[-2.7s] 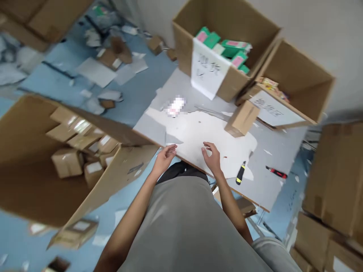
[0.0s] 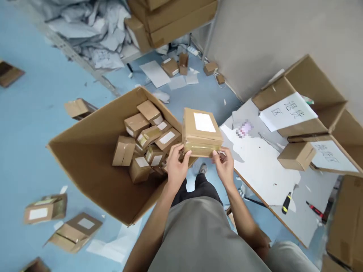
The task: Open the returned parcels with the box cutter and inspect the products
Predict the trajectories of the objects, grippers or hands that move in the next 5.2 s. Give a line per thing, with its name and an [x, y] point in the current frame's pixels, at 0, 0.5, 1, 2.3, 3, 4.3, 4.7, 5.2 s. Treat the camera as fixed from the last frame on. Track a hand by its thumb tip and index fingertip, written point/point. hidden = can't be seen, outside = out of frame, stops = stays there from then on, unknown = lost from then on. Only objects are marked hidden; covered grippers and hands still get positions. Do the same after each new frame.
cardboard parcel with shiny yellowish tape: [201, 132] [270, 154] [274, 157] [269, 160] stops
brown parcel with clear-taped seam: [124, 150] [124, 150] [124, 150] [121, 150] [130, 147] [284, 173] [282, 178] [282, 178]
left hand: [189, 150]/[187, 145] [264, 163]/[267, 164] [262, 166]/[265, 165] [136, 150]/[116, 147] [141, 154]/[104, 154] [276, 180]/[276, 175] [216, 170]/[211, 166] [140, 197]/[142, 192]
right hand: [214, 151]/[214, 151] [272, 172]/[271, 172] [274, 165]/[272, 161] [142, 153]/[141, 147] [142, 170]/[144, 147] [294, 173]/[293, 172] [255, 156]/[252, 150] [172, 170]/[172, 164]

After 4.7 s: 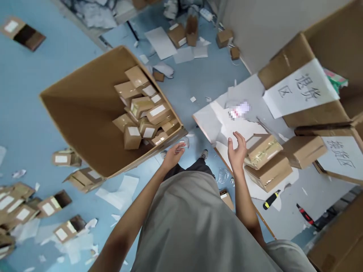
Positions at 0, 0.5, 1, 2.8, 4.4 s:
narrow brown parcel with white label: [137, 77] [137, 77] [137, 77] [161, 147] [317, 194]
left hand: [187, 148]/[186, 144] [108, 158]/[114, 155] [94, 137]/[98, 134] [148, 158]/[157, 146] [261, 159]/[253, 146]
right hand: [230, 139]/[231, 132] [138, 139]/[142, 133] [129, 119]/[131, 113] [185, 169]/[198, 161] [281, 189]/[277, 182]

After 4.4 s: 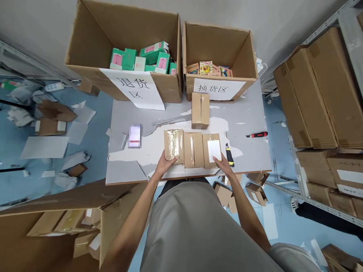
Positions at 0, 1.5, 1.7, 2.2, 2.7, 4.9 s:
cardboard parcel with shiny yellowish tape: [174, 146] [167, 143] [166, 143] [166, 143] [167, 144] [169, 120]
narrow brown parcel with white label: [212, 150] [211, 114] stops
plain brown parcel with center seam: [200, 110] [238, 129] [251, 141] [224, 139] [222, 150] [227, 112]
left hand: [179, 156]/[171, 149] [176, 149]/[155, 139] [176, 150]/[156, 139] [176, 150]/[156, 139] [181, 158]/[165, 143] [164, 136]/[161, 130]
right hand: [213, 157]/[214, 149] [231, 141]/[249, 130] [239, 152]/[260, 145] [218, 152]/[232, 141] [213, 167]/[224, 152] [206, 141]/[213, 134]

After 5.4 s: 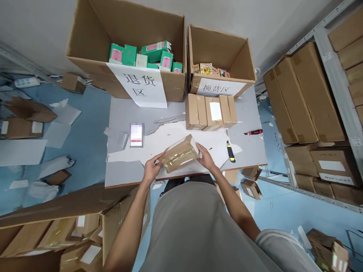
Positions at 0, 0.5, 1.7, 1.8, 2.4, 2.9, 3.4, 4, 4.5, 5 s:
cardboard parcel with shiny yellowish tape: [180, 154] [201, 159] [196, 159] [197, 158] [199, 158] [196, 157] [199, 155] [196, 156] [199, 155] [198, 152]
left hand: [164, 159]/[164, 153] [184, 164]/[183, 157] [183, 172]/[181, 167] [184, 172]/[183, 166] [184, 159]/[181, 160] [183, 169]/[180, 160] [186, 163]/[184, 161] [184, 171]/[183, 167] [182, 160]/[181, 158] [182, 156]/[179, 153]
right hand: [196, 157]/[195, 143] [213, 165]/[213, 154] [212, 166]/[209, 165] [211, 166]/[209, 165] [214, 155]/[212, 157] [213, 165]/[210, 158] [214, 159]/[211, 160] [212, 164]/[209, 161] [215, 154]/[211, 153] [213, 149]/[211, 154]

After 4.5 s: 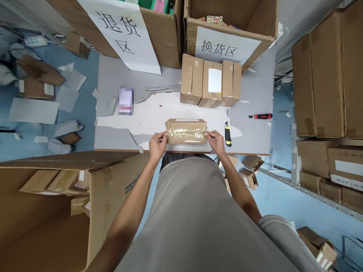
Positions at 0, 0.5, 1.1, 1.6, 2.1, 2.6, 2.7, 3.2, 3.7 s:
cardboard parcel with shiny yellowish tape: [187, 131] [187, 129] [207, 128] [195, 125] [183, 126] [166, 125] [166, 125] [186, 128] [186, 132]
left hand: [166, 134]/[168, 132] [168, 129]/[166, 127] [218, 145]/[222, 134] [186, 131]/[185, 127] [166, 128]/[165, 128] unknown
right hand: [205, 133]/[203, 133] [204, 128]/[202, 133] [221, 129]/[220, 137] [213, 130]/[212, 131] [200, 130]/[198, 131] [147, 138]/[146, 132] [151, 138]/[150, 132] [201, 131]/[201, 132] [205, 145]/[202, 146]

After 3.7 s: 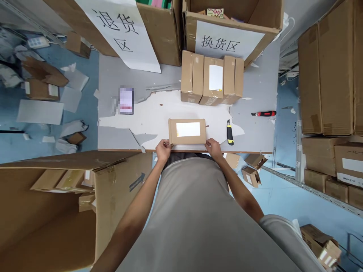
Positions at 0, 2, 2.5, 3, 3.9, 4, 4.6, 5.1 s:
cardboard parcel with shiny yellowish tape: [187, 131] [190, 120] [190, 120] [185, 122] [172, 127] stops
brown parcel with clear-taped seam: [192, 76] [195, 80] [210, 78] stops
narrow brown parcel with white label: [213, 80] [217, 82] [232, 80] stops
plain brown parcel with center seam: [233, 79] [237, 80] [251, 79] stops
yellow and black box cutter: [230, 133] [230, 133] [230, 133] [217, 129] [171, 130] [170, 129] [170, 128] [201, 123]
left hand: [172, 145]/[169, 142] [193, 93]/[188, 89] [190, 97]/[184, 89] [173, 126]/[171, 122] [166, 132]/[166, 125] stops
right hand: [206, 144]/[204, 144] [233, 98]/[239, 94] [226, 123]/[237, 119] [217, 125]/[216, 125] [175, 132]/[178, 131] [171, 132]/[175, 131] [174, 128]/[173, 128] [198, 126]/[198, 126]

